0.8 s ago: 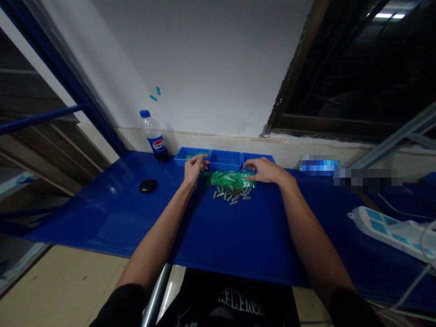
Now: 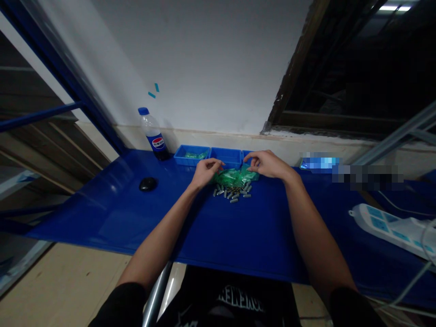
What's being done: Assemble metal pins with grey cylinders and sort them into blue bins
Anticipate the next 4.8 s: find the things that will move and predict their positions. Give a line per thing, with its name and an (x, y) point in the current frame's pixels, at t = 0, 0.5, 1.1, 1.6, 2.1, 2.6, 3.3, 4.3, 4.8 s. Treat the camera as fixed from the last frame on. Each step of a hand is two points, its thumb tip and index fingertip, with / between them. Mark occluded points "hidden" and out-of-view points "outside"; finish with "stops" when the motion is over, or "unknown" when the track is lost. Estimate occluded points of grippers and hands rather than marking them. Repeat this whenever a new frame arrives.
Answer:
small green plastic bag: (245, 171) (235, 167) (218, 154) (194, 155) (194, 155) (194, 155) hidden hidden hidden
small green plastic bag: hidden hidden hidden (245, 176) (245, 169) (233, 158) (192, 154) stops
small green plastic bag: hidden hidden hidden hidden hidden hidden (241, 176) (245, 160) (233, 164)
left hand: (224, 161)/(224, 166) (233, 173)/(229, 180) (215, 156)/(215, 163) (215, 158)/(218, 159) (223, 162)/(225, 165) (231, 165)/(231, 169) (208, 153)/(210, 153) (225, 160)/(226, 161) (233, 169)/(227, 178)
right hand: (249, 170)/(243, 165) (236, 162)/(237, 157) (241, 165)/(242, 165) (252, 178)/(255, 175) (253, 165)/(253, 162) (239, 156)/(247, 152) (245, 173)/(250, 171) (250, 155)/(249, 153) (237, 157)/(240, 155)

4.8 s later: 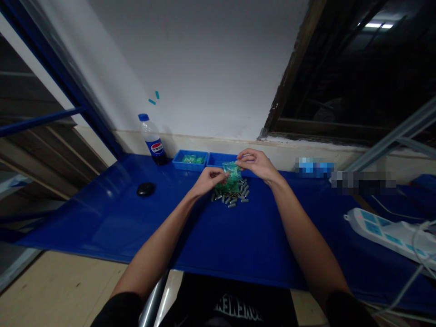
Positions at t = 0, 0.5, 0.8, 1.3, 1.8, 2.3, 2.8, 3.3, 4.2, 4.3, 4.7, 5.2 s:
small green plastic bag: (231, 170) (190, 158) (190, 158) (190, 158) (190, 158) (190, 158) hidden hidden hidden hidden hidden hidden
small green plastic bag: hidden hidden hidden (232, 180) (234, 174) (229, 168) (197, 159) (191, 159) (191, 159) (191, 159) hidden hidden
small green plastic bag: hidden hidden hidden hidden hidden hidden hidden (231, 181) (228, 167) (227, 167) (203, 157) (193, 158)
left hand: (230, 174)/(224, 183) (206, 157)/(207, 157) (210, 162)/(213, 162) (212, 162)/(215, 164) (213, 162)/(216, 164) (228, 174)/(222, 182) (203, 158)/(206, 161) (211, 162)/(214, 164) (228, 173)/(224, 181) (226, 171)/(223, 179) (207, 157)/(209, 164) (216, 161)/(217, 167)
right hand: (235, 163)/(238, 160) (230, 178)/(226, 173) (227, 181)/(221, 177) (231, 176)/(228, 172) (233, 179)/(230, 168) (231, 168)/(230, 160) (233, 185)/(231, 175) (235, 182)/(231, 180) (232, 165)/(232, 160) (232, 165)/(232, 159) (231, 189)/(233, 179) (234, 182)/(236, 178)

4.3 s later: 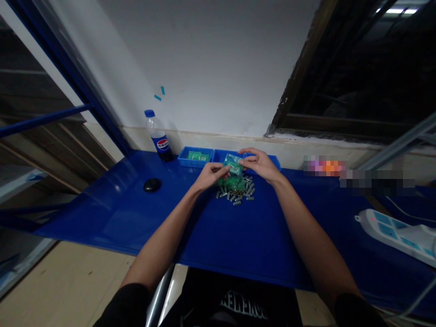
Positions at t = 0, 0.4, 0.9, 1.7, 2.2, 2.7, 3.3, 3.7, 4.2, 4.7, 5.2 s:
small green plastic bag: (234, 164) (209, 153) (199, 155) (199, 155) hidden hidden hidden hidden hidden hidden hidden
small green plastic bag: hidden hidden (240, 180) (234, 169) (197, 155) (197, 155) (197, 155) hidden hidden hidden hidden
small green plastic bag: hidden hidden hidden hidden hidden (232, 176) (237, 169) (233, 170) (197, 155) stops
small green plastic bag: hidden hidden hidden hidden hidden hidden hidden hidden hidden (229, 179) (234, 170)
left hand: (232, 168)/(229, 176) (212, 153)/(214, 161) (222, 158)/(223, 164) (233, 169)/(226, 179) (211, 156)/(213, 156) (217, 161)/(218, 160) (228, 164)/(228, 167) (231, 167)/(224, 178) (209, 154)/(211, 157) (215, 156)/(218, 162) (228, 163)/(227, 167)
right hand: (238, 162)/(238, 156) (236, 187)/(238, 176) (240, 180)/(242, 175) (238, 161)/(237, 161) (233, 180)/(230, 173) (235, 179)/(229, 172) (236, 160)/(238, 165) (234, 159)/(234, 163) (230, 176)/(224, 171) (232, 176)/(226, 176) (237, 162)/(235, 156)

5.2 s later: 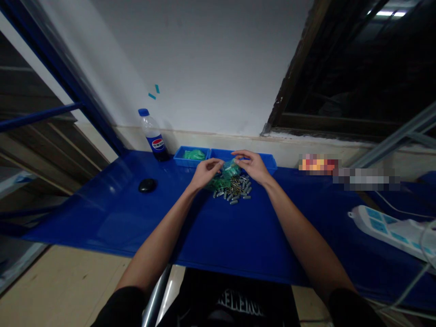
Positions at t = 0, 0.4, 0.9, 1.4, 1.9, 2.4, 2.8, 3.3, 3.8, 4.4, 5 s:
small green plastic bag: (231, 169) (230, 171) (194, 154) (194, 154) (194, 154) hidden hidden hidden hidden hidden hidden
small green plastic bag: hidden hidden hidden (220, 182) (222, 180) (226, 172) (230, 168) (201, 153) (196, 154) (196, 154) hidden
small green plastic bag: hidden hidden hidden hidden hidden hidden hidden (207, 177) (209, 174) (221, 167) (201, 153)
left hand: (225, 163)/(223, 167) (228, 171)/(222, 179) (204, 156)/(207, 156) (212, 159)/(215, 160) (213, 160)/(216, 161) (219, 161)/(220, 165) (230, 170)/(224, 178) (208, 153)/(208, 161) (211, 177)/(209, 170) (224, 167)/(219, 164) (196, 153)/(203, 150)
right hand: (234, 161)/(232, 155) (233, 161)/(233, 155) (228, 178)/(227, 172) (226, 183)/(225, 174) (228, 182)/(225, 179) (232, 168)/(229, 169) (232, 162)/(234, 160) (233, 159)/(233, 159) (232, 162)/(232, 162) (229, 169)/(228, 163) (231, 163)/(230, 162)

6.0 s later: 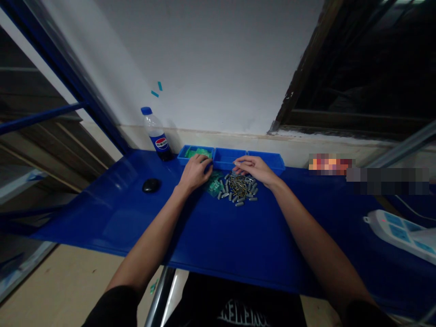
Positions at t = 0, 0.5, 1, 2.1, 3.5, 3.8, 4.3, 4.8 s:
small green plastic bag: (216, 186) (216, 186) (216, 186) (216, 186) (216, 186) (215, 184) (224, 172) (223, 164)
left hand: (212, 167)/(213, 162) (210, 162)/(209, 154) (208, 161)/(206, 156) unknown
right hand: (235, 164)/(234, 165) (234, 165)/(233, 165) (234, 165)/(232, 166) (233, 166)/(232, 167) (232, 163)/(232, 165) (232, 164)/(232, 165) (227, 175)/(228, 174) (228, 167)/(229, 163)

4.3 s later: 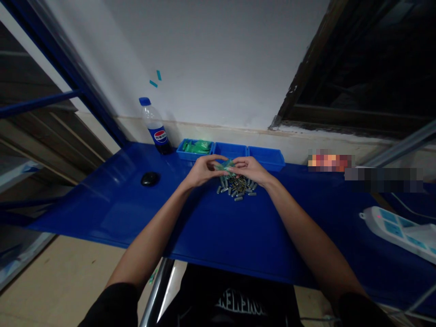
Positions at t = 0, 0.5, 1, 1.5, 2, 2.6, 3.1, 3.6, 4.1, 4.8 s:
small green plastic bag: (224, 166) (224, 158) (188, 147) (191, 145) stops
small grey cylinder: hidden hidden (211, 175) (211, 175) (217, 171) (245, 168) (232, 149) (227, 156) hidden hidden
small grey cylinder: hidden hidden hidden hidden hidden hidden (217, 174) (222, 172) (237, 167) (235, 157)
left hand: (229, 174)/(227, 162) (222, 161)/(219, 160) (194, 153)/(198, 149) (209, 158)/(214, 155) (213, 173)/(219, 169) (245, 169)/(246, 163) (230, 152)/(233, 152) (216, 176)/(221, 173) (232, 170)/(236, 169) (233, 161)/(235, 159)
right hand: (227, 170)/(228, 168) (228, 161)/(230, 158) (230, 160)/(230, 160) (236, 155)/(236, 157) (248, 167)/(246, 167) (251, 168)/(249, 169) (258, 165)/(255, 170) (259, 161)/(254, 169) (254, 167)/(250, 172) (253, 168)/(250, 170)

